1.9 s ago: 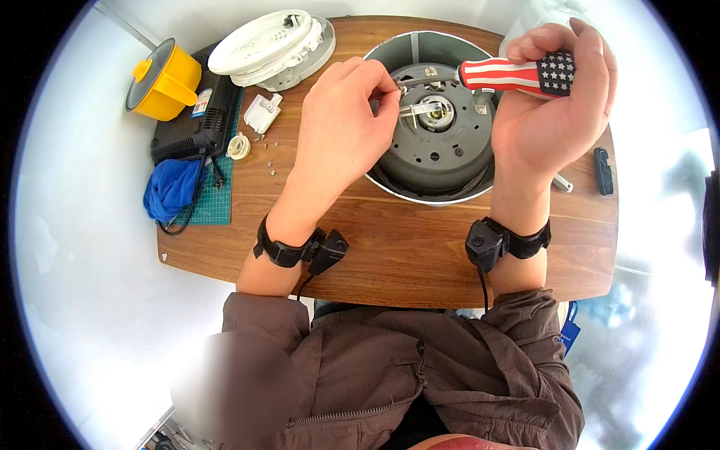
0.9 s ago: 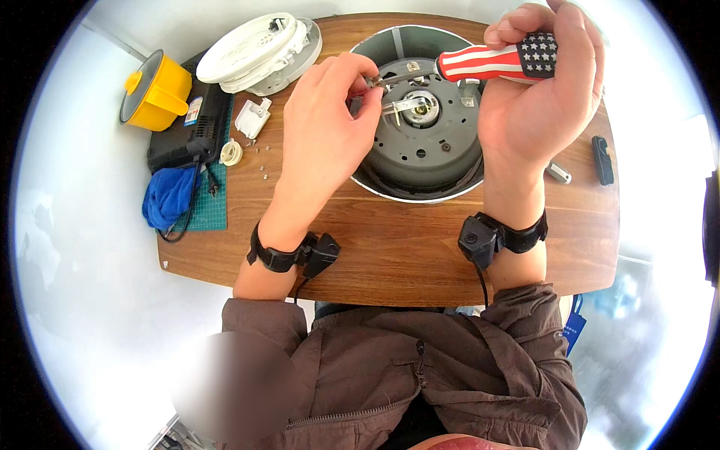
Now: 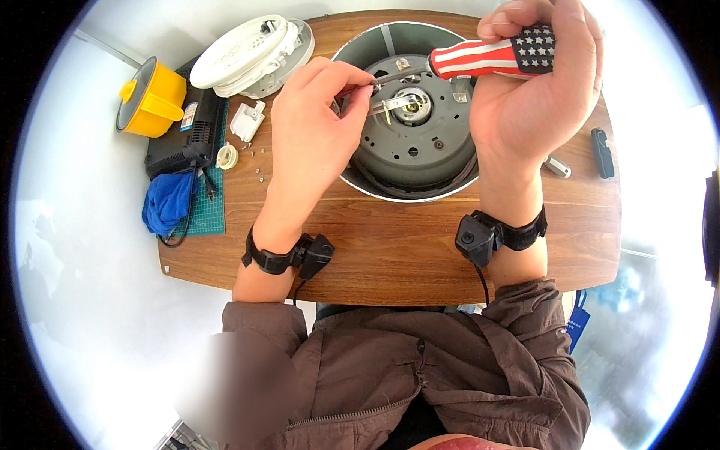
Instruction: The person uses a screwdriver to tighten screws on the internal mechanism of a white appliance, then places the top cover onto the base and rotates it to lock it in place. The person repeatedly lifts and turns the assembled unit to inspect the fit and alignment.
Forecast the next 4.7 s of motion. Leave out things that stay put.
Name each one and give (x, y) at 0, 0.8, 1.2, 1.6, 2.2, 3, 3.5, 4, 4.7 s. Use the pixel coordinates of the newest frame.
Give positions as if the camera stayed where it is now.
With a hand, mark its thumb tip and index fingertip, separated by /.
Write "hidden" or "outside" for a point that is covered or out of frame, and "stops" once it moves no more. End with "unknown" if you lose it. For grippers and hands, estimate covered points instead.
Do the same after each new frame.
stars-and-stripes screwdriver: (483, 58) (496, 59) (478, 68) (471, 70) (459, 73) (316, 34) (302, 70) (308, 50) (290, 56)
left hand: (365, 89)/(366, 82) (362, 92)/(366, 89) (363, 93)/(365, 87) (366, 90)/(363, 84) (367, 90)/(363, 86) (370, 89)/(363, 70) (384, 85)/(376, 70) (383, 85)/(377, 71) (373, 85)/(366, 74)
right hand: (600, 7)/outside (617, 17)/outside (611, 27)/outside (595, 28)/outside (588, 15)/outside outside (276, 27)/outside (294, 23)/outside (254, 33)/outside

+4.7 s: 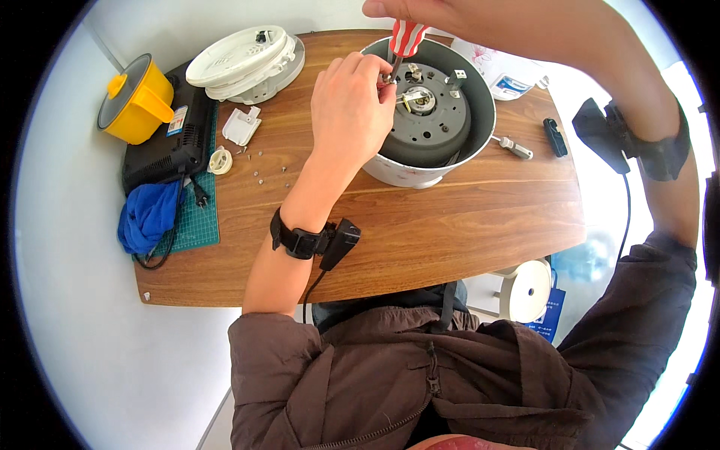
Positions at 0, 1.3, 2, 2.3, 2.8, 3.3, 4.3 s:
stars-and-stripes screwdriver: (407, 36) (426, 24) (402, 37) (424, 33) (440, 39) (429, 27) (443, 18)
right hand: (404, 11)/outside outside outside outside (435, 14)/outside outside (441, 16)/outside

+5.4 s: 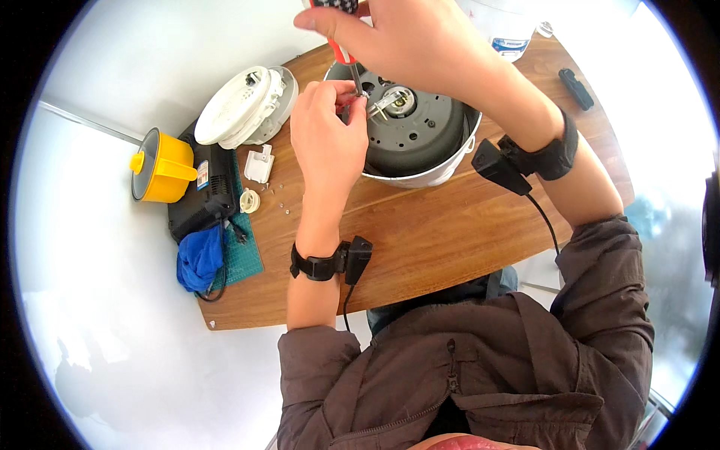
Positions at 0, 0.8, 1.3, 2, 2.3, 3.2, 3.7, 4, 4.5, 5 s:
stars-and-stripes screwdriver: (343, 47) (351, 34) outside (513, 132) (511, 140) (512, 156) (502, 154) stops
left hand: (360, 101)/(350, 93) (365, 99)/(356, 89) (364, 97)/(354, 87) (232, 182)/(235, 173) (297, 173)/(295, 164) (347, 167)/(346, 161) (349, 173)/(347, 160) (333, 168)/(332, 162) stops
right hand: (314, 17)/outside (331, 6)/outside unknown

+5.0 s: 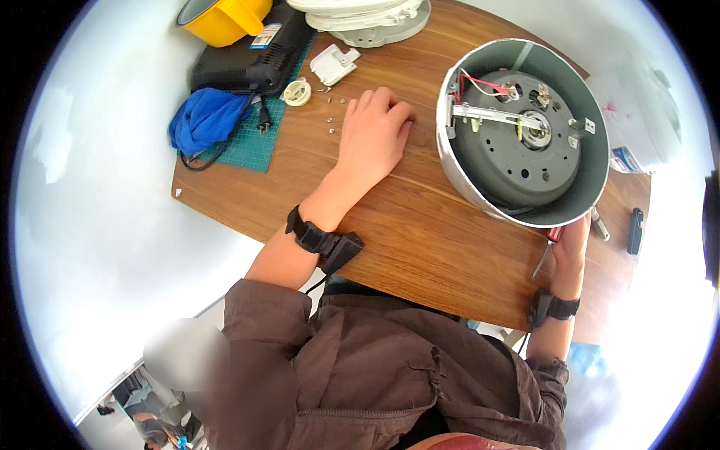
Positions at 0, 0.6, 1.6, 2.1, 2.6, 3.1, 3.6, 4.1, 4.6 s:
stars-and-stripes screwdriver: (554, 236) (548, 222) (541, 244) (541, 252) (591, 235) (582, 240) (586, 241) (576, 245) (578, 247)
white rice cooker body with grey interior: (522, 133) (515, 128) (558, 161) (545, 161) (542, 150) (545, 157) (540, 153) (533, 149) (527, 155)
left hand: (407, 125)/(409, 118) (404, 92)/(417, 80) (522, 121)/(517, 62) (541, 111)/(538, 60) (481, 67)/(494, 37) (508, 99)/(557, 60) (519, 106)/(556, 65) (481, 40)/(475, 46) (454, 56)/(478, 90)
right hand: (568, 190)/(562, 177) (560, 177)/(552, 168) (597, 181)/(583, 157) (602, 183)/(588, 157) (588, 206)/(613, 174) (592, 202)/(604, 173) (594, 201)/(603, 172) (592, 191)/(589, 172) (620, 207)/(582, 178)

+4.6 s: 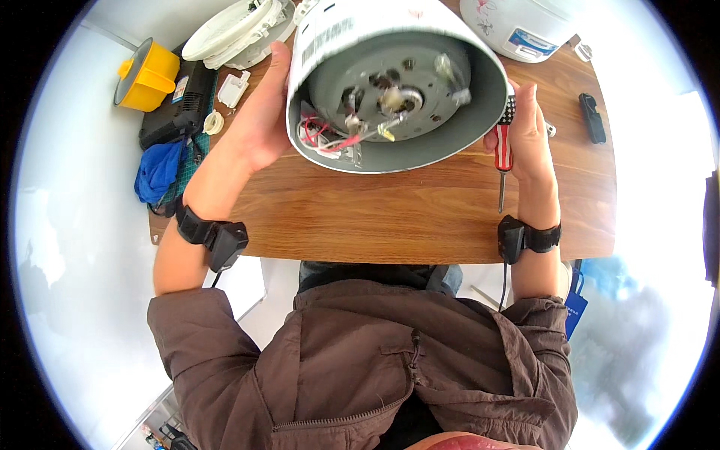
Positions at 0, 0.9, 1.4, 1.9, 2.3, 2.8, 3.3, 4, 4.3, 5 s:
stars-and-stripes screwdriver: (503, 146) (502, 147) (493, 163) (484, 179) (490, 159) (482, 157) (476, 169) hidden hidden (474, 128)
white rice cooker body with grey interior: (397, 83) (390, 64) (412, 82) (410, 91) (400, 85) (385, 87) stops
round white vented cover: (228, 28) (228, 28) (228, 28) (228, 28) (228, 28) (228, 28) (227, 32) (215, 9) outside outside
left hand: (277, 41)/(332, 55) (308, 36)/(346, 41) (299, 83)/(381, 100) (326, 112)/(388, 160) (321, 111)/(364, 160) (306, 124)/(323, 153) (232, 53)/(219, 40) (209, 41)/(211, 31) (219, 53)/(216, 40) (220, 17)/outside
right hand: (519, 77)/(474, 78) (522, 86)/(496, 79) (543, 90)/(523, 67) (530, 81)/(508, 74) (527, 83)/(501, 74) (492, 91)/(481, 81) (464, 108)/(468, 79) (461, 115)/(465, 80) (482, 94)/(484, 72) outside

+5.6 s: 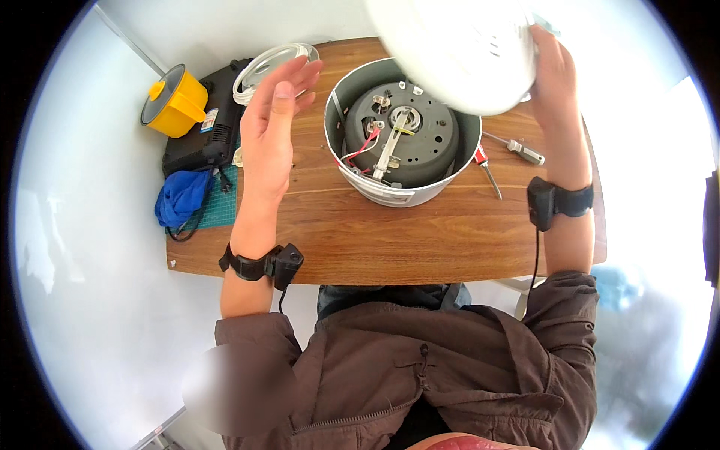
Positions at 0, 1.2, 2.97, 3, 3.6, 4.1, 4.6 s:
white rice cooker body with grey interior: (402, 133) (401, 133) (400, 135) (401, 135) (374, 203) (366, 195) (397, 200)
round white vented cover: (452, 45) (477, 77) (495, 84) (497, 84) (409, 114) (406, 126) (391, 112)
left hand: (282, 78)/(305, 58) (326, 123)/(337, 83) (321, 121)/(331, 85) (321, 121)/(331, 85) (315, 124)/(325, 97) (315, 125)/(321, 83) (312, 136)/(315, 84)
right hand: (537, 31)/(517, 31) (528, 46)/(512, 45) (519, 61)/(521, 39) (518, 61)/(522, 39) (465, 52)/(448, 50) (450, 65)/(436, 57) (443, 57)/(442, 48)

